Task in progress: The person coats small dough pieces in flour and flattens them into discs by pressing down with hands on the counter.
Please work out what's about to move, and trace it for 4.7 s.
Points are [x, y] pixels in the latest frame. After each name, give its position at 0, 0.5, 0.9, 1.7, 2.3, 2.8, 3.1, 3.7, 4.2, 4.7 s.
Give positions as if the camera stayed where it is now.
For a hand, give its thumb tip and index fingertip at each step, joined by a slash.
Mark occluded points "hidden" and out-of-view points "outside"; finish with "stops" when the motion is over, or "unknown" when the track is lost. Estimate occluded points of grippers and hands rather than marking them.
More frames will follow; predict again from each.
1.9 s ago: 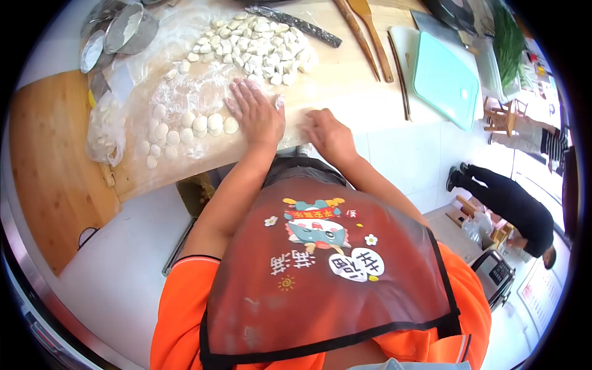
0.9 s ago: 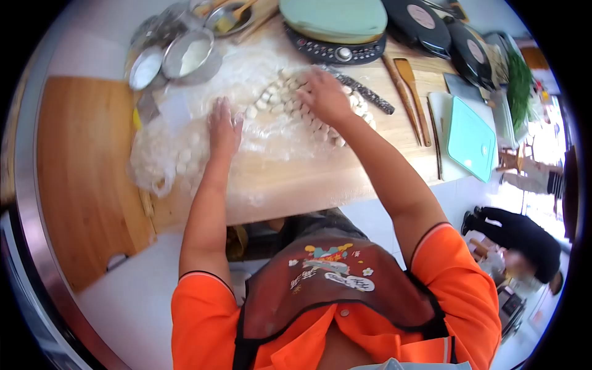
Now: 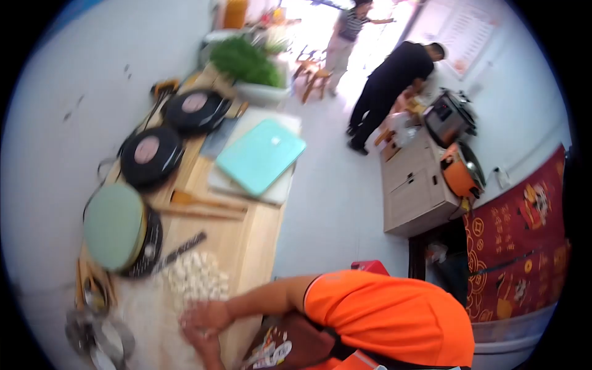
clear plastic sheet: [157, 342] [174, 352] [182, 359] [188, 363] [188, 360] [187, 361] [188, 358] [187, 368] [191, 357] [189, 357]
left hand: [212, 327]/[189, 315] [212, 347]/[198, 338] [214, 346]/[200, 340] [229, 348]/[218, 347] [202, 330]/[183, 336] [199, 333]/[182, 334] [208, 326]/[186, 330] [195, 342]/[177, 344] [206, 323]/[185, 325] [209, 325]/[188, 327]
right hand: [205, 339]/[184, 324] [209, 324]/[194, 328] [214, 326]/[198, 334] [219, 327]/[206, 328] [221, 324]/[206, 327] [232, 339]/[224, 334] [226, 318]/[215, 310] [229, 345]/[224, 343] [214, 314]/[206, 315] [217, 317]/[210, 314]

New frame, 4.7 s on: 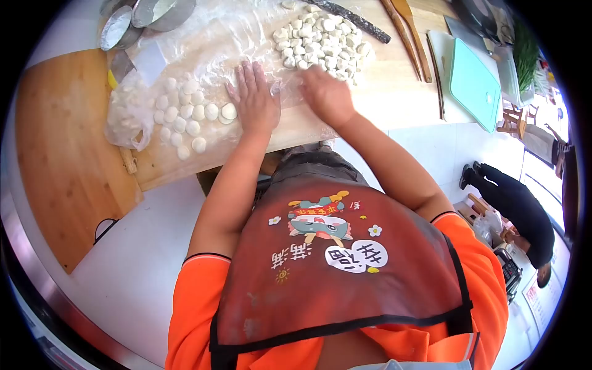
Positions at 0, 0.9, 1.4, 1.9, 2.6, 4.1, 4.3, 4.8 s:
clear plastic sheet: [211, 85] [187, 91] [213, 84] [204, 79] [193, 84] [219, 78] [205, 78] [228, 76]
left hand: [276, 85]/[256, 63] [227, 76]/[222, 58] [286, 79]/[263, 54] [263, 72]/[244, 50] [231, 72]/[225, 53] [297, 74]/[279, 50] [254, 75]/[251, 52] [304, 79]/[282, 53]
right hand: [302, 89]/[301, 79] [276, 107]/[274, 96] [295, 70]/[298, 63] [274, 105]/[273, 101] [284, 103]/[283, 92] [327, 83]/[329, 78] [290, 109]/[294, 100] [333, 94]/[338, 83]

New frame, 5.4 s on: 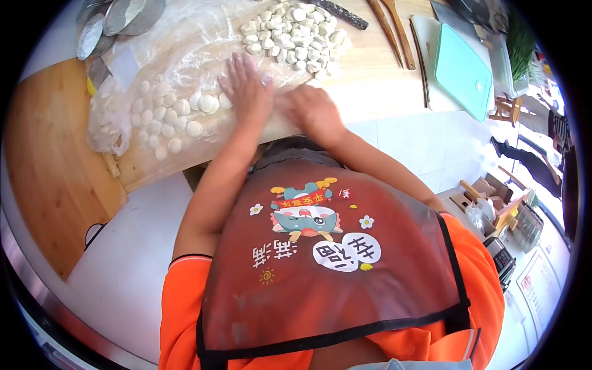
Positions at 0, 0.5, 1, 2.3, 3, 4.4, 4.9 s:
clear plastic sheet: [194, 81] [200, 79] [194, 82] [194, 76] [171, 57] [187, 84] [179, 85]
left hand: [270, 77]/[249, 54] [279, 69]/[257, 46] [266, 75]/[246, 53] [298, 74]/[269, 50] [231, 17]/[227, 1] [228, 89]/[226, 68] [222, 79]/[225, 71]
right hand: [286, 110]/[292, 102] [306, 101]/[312, 87] [279, 116]/[281, 107] [331, 99]/[327, 89] [255, 16]/outside [270, 74]/[251, 57] [238, 74]/[230, 62]

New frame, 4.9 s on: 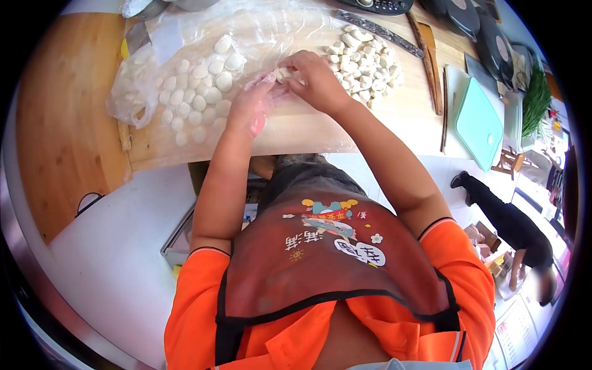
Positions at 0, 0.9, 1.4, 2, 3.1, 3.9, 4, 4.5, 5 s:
clear plastic sheet: [227, 74] [221, 76] [227, 75] [225, 68] [210, 69] [217, 67] [204, 66] [224, 72] [230, 67]
left hand: [272, 81]/[275, 74] [263, 107]/[265, 92] [267, 112]/[265, 99] [278, 77]/[262, 53] [261, 64]/[257, 45] [262, 78]/[258, 54] [243, 73]/[240, 51] [299, 82]/[284, 58] [295, 72]/[289, 47]
right hand: [289, 81]/[284, 67] [302, 91]/[298, 83] [299, 73]/[293, 63] [295, 75]/[292, 61] [286, 123]/[287, 112] [306, 90]/[310, 87] [302, 92]/[305, 88] [318, 105]/[317, 94] [324, 102]/[324, 97]

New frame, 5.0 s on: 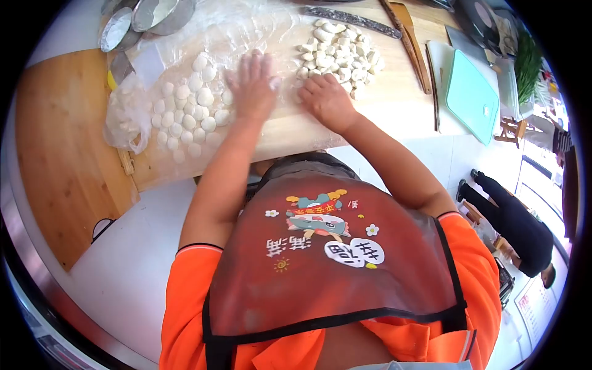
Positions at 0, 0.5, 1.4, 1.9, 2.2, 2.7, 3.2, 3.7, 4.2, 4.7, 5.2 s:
clear plastic sheet: [211, 83] [221, 85] [227, 87] [200, 89] [225, 90] [213, 84] [218, 85] [194, 88] [219, 90] [198, 90] [213, 90]
left hand: [273, 76]/[263, 53] [290, 94]/[271, 70] [303, 93]/[287, 67] [243, 80]/[239, 57] [296, 92]/[277, 69] [269, 76]/[265, 54] [310, 88]/[290, 62] [237, 79]/[226, 60] [291, 91]/[269, 69] [243, 80]/[245, 62] [285, 86]/[268, 67]
right hand: [305, 101]/[304, 97] [318, 102]/[316, 90] [337, 108]/[337, 95] [292, 123]/[292, 117] [316, 122]/[315, 112] [303, 116]/[302, 108] [319, 94]/[320, 83] [306, 108]/[300, 98] [324, 94]/[319, 83] [298, 113]/[296, 100] [289, 114]/[291, 104]

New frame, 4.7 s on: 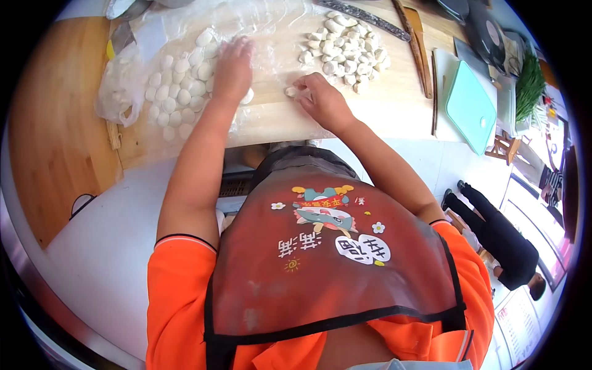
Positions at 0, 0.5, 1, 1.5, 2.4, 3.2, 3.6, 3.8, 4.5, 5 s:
clear plastic sheet: [199, 65] [215, 66] [220, 56] [224, 56] [194, 63] [229, 60] [226, 62] [236, 59] [238, 61] [221, 56]
left hand: [246, 60]/[252, 42] [289, 71]/[274, 50] [285, 68]/[280, 42] [297, 63]/[281, 37] [235, 57]/[228, 38] [305, 58]/[297, 33] [305, 77]/[290, 49] [315, 76]/[305, 46] [316, 82]/[302, 53] [290, 57]/[289, 37]
right hand: [300, 99]/[299, 85] [290, 99]/[293, 89] [303, 70]/[304, 65] [314, 60]/[321, 53] [286, 86]/[292, 74] [327, 79]/[325, 70] [318, 103]/[324, 96] [351, 86]/[354, 78] [341, 100]/[345, 89] [327, 108]/[338, 96]

